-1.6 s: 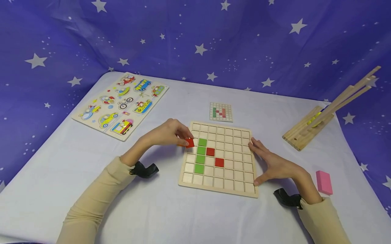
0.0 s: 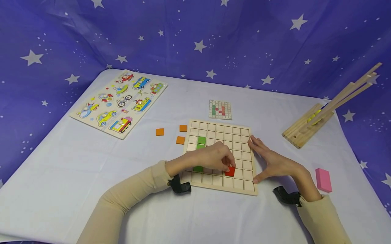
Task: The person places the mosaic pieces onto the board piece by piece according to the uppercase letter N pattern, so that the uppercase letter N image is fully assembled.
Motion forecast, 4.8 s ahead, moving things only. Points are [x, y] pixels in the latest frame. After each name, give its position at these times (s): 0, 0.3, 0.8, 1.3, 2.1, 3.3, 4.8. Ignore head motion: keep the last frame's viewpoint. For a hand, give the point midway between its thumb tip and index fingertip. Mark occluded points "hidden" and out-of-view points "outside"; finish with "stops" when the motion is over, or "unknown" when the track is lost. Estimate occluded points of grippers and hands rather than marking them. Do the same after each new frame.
orange square tile: [183, 127] [183, 127] [183, 127] [183, 127] [183, 127] [182, 126] [207, 129]
left hand: [231, 171] [231, 172] [228, 172] [228, 163] [188, 115] [181, 127] [207, 130]

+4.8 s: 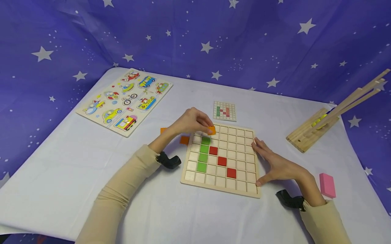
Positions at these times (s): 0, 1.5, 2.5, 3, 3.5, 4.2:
orange square tile: [211, 130] [234, 161] [233, 162] stops
left hand: [211, 130] [235, 161] [232, 164] [232, 164] [222, 147] [174, 125]

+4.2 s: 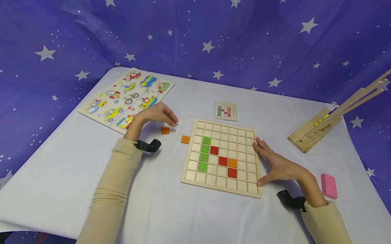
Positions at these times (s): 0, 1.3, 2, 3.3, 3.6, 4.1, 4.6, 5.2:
orange square tile: [165, 130] [169, 121] [172, 119] [231, 145] [232, 150] [233, 154] stops
left hand: [175, 124] [169, 121] [170, 119] [230, 142] [233, 148] [235, 154] [234, 155] [226, 143]

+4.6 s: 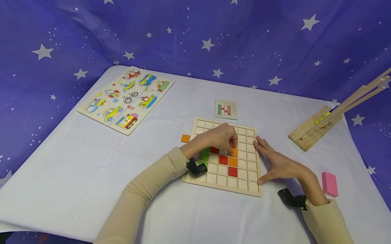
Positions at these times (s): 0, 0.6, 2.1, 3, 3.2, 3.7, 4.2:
orange square tile: [185, 138] hidden [186, 140] [192, 122] [205, 124] [227, 135] hidden
left hand: [234, 153] [226, 142] [184, 139] [192, 122] [203, 124] [227, 134] unknown

